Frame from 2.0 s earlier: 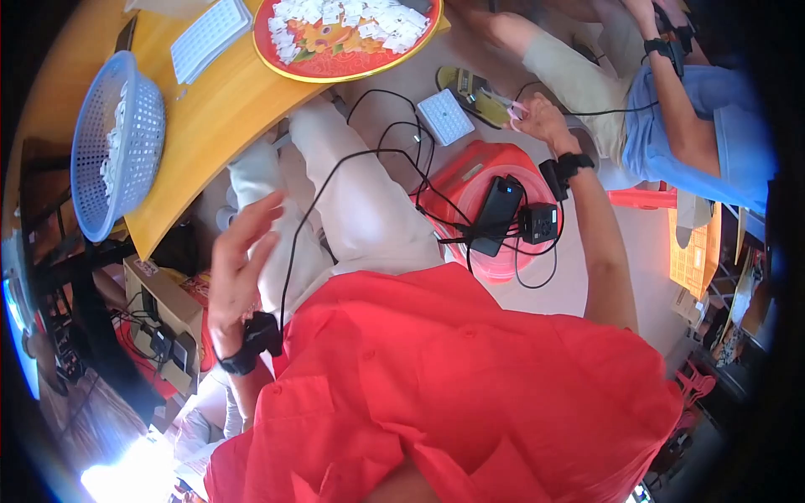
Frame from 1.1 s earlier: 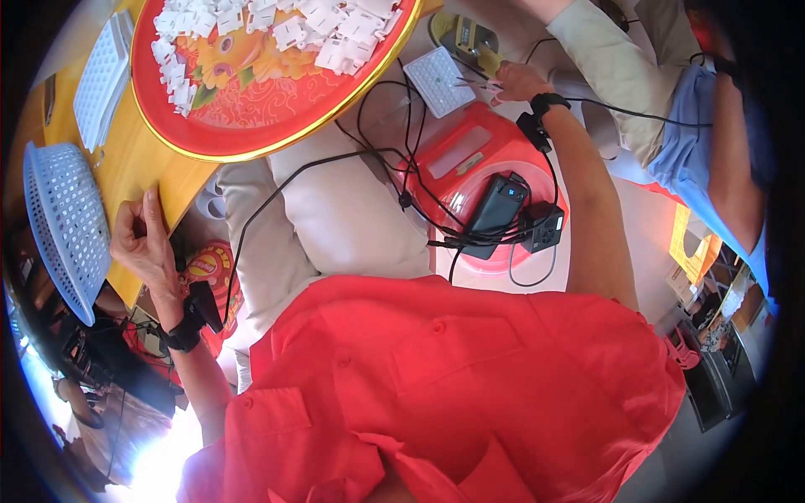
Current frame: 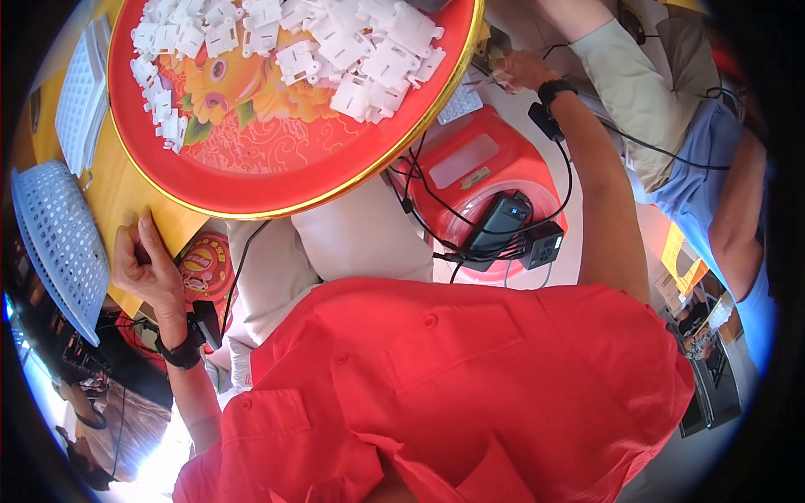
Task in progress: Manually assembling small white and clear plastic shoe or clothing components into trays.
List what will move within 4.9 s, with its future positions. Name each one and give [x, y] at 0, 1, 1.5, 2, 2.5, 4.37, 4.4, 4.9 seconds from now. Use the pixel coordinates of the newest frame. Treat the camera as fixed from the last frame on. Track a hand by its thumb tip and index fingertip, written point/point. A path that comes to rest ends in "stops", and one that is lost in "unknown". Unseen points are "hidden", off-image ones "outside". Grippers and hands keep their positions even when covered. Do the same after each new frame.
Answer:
left hand: [140, 213]/[148, 246] [139, 213]/[149, 245] [140, 211]/[148, 248] [141, 211]/[149, 247] [143, 208]/[151, 243] [170, 289]/[159, 271] [168, 283]/[160, 267] [138, 225]/[139, 214]

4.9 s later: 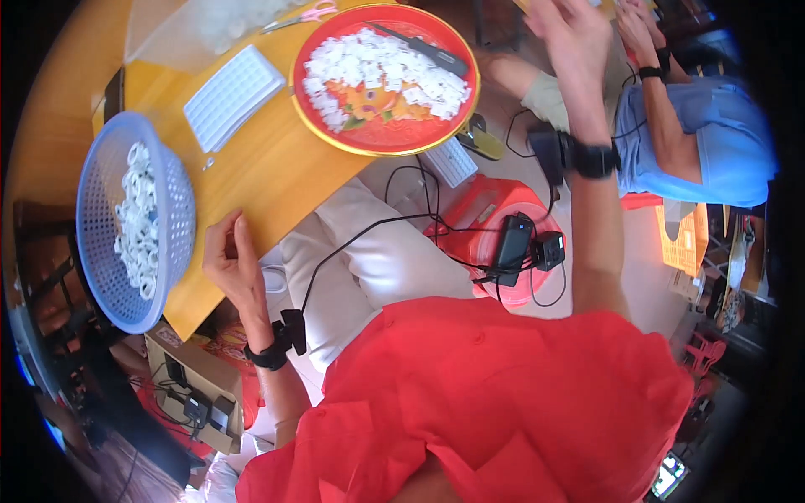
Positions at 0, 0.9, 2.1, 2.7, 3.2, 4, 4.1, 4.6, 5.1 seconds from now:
stack of white button-battery trays: [450, 161] hidden hidden hidden hidden [499, 128] [501, 129] [531, 126] [497, 180]
white tray lid with green sticker: hidden hidden hidden hidden hidden hidden hidden [531, 127] [510, 169]
left hand: [239, 223]/[240, 217] [237, 229]/[227, 224] [241, 225]/[230, 221] [239, 226]/[229, 221] [240, 224]/[229, 218] [241, 226]/[228, 218] [242, 226]/[229, 217] [252, 217]/[239, 210] [274, 247]/[255, 234]
right hand: outside [435, 180]/[455, 139] [445, 174]/[460, 136] [452, 164]/[463, 137] [460, 151]/[465, 136] [495, 127]/[488, 130] [499, 124]/[491, 127] [552, 126]/[518, 111] [553, 198]/[462, 137]

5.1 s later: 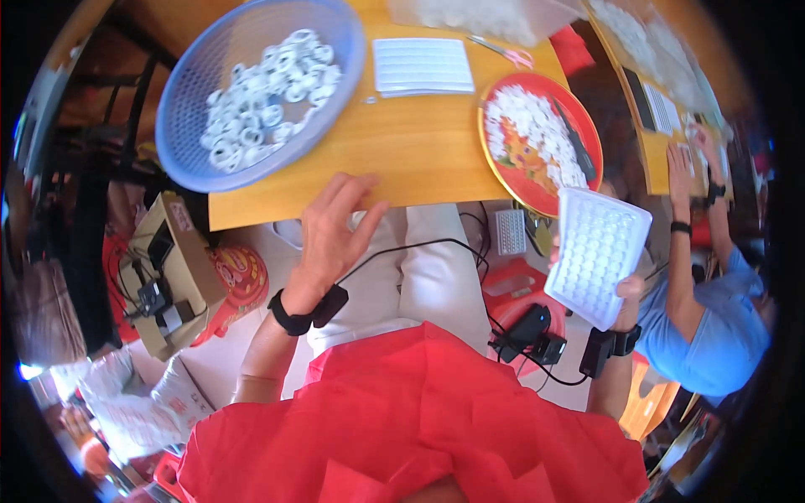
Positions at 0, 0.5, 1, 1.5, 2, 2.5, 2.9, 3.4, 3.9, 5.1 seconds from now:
stack of white button-battery trays: [596, 258] [389, 198] [322, 188] [305, 168] [314, 171] [295, 173] stops
white tray lid with green sticker: [599, 257] [386, 196] [318, 186] [302, 166] [312, 167] [292, 169] stops
blue basket of white plastic parts: [260, 94] [260, 94] [259, 77] [268, 54] stops
left hand: [381, 205]/[374, 183] [229, 210]/[223, 192] [209, 141]/[216, 129] [278, 187]/[245, 143] [312, 217]/[267, 144] [247, 198]/[204, 156] [180, 181]/[196, 183] [167, 228]/[159, 208] [162, 235]/[150, 223] [187, 222]/[181, 191]
right hand: [620, 288]/[574, 218] [403, 236]/[371, 141] [354, 216]/[305, 140] [325, 206]/[276, 126] [343, 214]/[349, 129] [384, 276]/[384, 246] [565, 251]/[563, 254] [514, 255]/[514, 260] [511, 247]/[513, 252] [501, 240]/[501, 238]

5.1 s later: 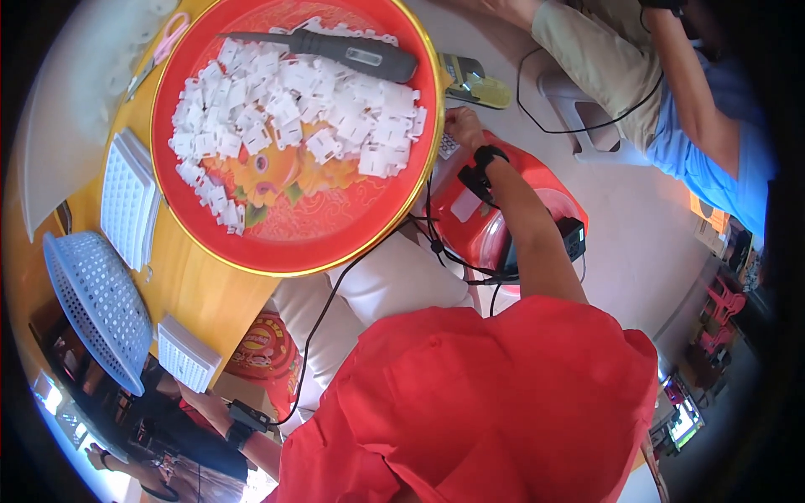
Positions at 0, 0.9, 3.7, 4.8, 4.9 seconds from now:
empty white plastic tray: [126, 199] [126, 199] [126, 199] [122, 203] [116, 221]
left hand: [199, 379]/[177, 369] [197, 380]/[177, 370] [182, 356]/[184, 342] stops

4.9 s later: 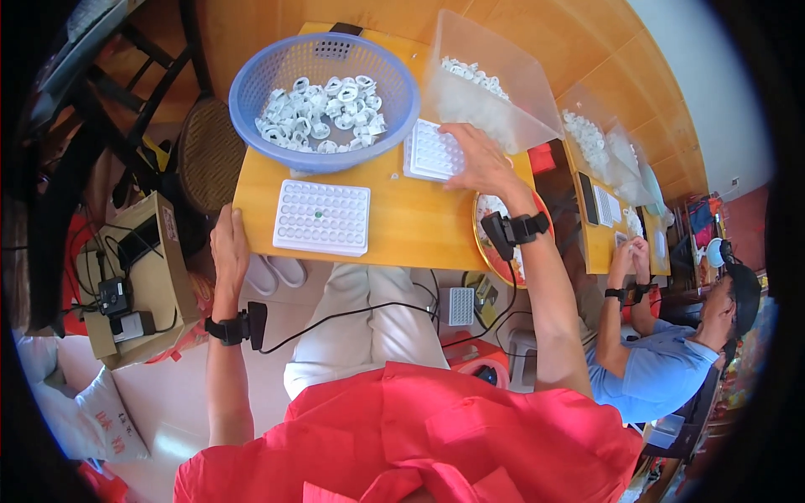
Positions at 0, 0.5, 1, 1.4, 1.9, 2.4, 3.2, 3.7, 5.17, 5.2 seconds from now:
white tray lid with green sticker: [322, 215] [322, 215] [322, 215] [322, 215] [322, 215] [322, 215] [315, 211] [314, 212] [397, 171] [400, 172]
empty white plastic tray: [436, 150] [421, 213] [429, 225] [448, 238] [455, 238] [414, 223] [411, 234] stops
left hand: [234, 209]/[239, 210] [225, 208]/[215, 194] [312, 269]/[315, 253] [297, 271]/[301, 260] [288, 267]/[292, 256] [260, 253]/[265, 243] [279, 246]/[276, 217] stops
right hand: [449, 187]/[442, 133] [436, 253]/[434, 205] [431, 274]/[432, 214] [500, 225]/[446, 210] [507, 229]/[453, 210] [416, 253]/[431, 212] [339, 245]/[333, 190] [341, 247]/[333, 192] [462, 177]/[406, 160] [463, 176]/[407, 157]

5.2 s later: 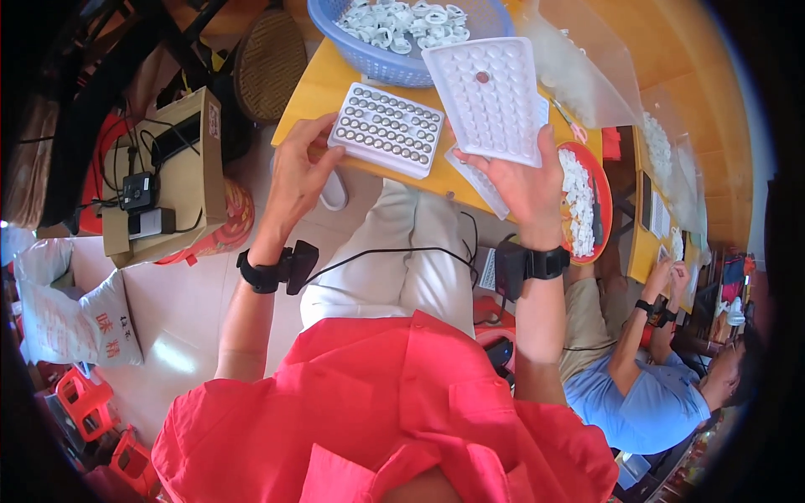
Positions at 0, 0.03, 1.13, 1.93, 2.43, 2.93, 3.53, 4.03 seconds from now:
white tray lid with green sticker: [488, 99] [491, 101] [548, 145] [549, 163] [551, 170] [545, 170] stops
left hand: [340, 151]/[338, 119] [341, 150]/[338, 120] [406, 226]/[408, 225] [416, 243]/[418, 240] [371, 139]/[370, 128] [400, 112]/[404, 102] stops
right hand: [556, 125]/[496, 94] [558, 124]/[497, 93] [589, 178]/[530, 139] [588, 193]/[537, 153] [590, 198]/[536, 160] [585, 197]/[533, 160] stops

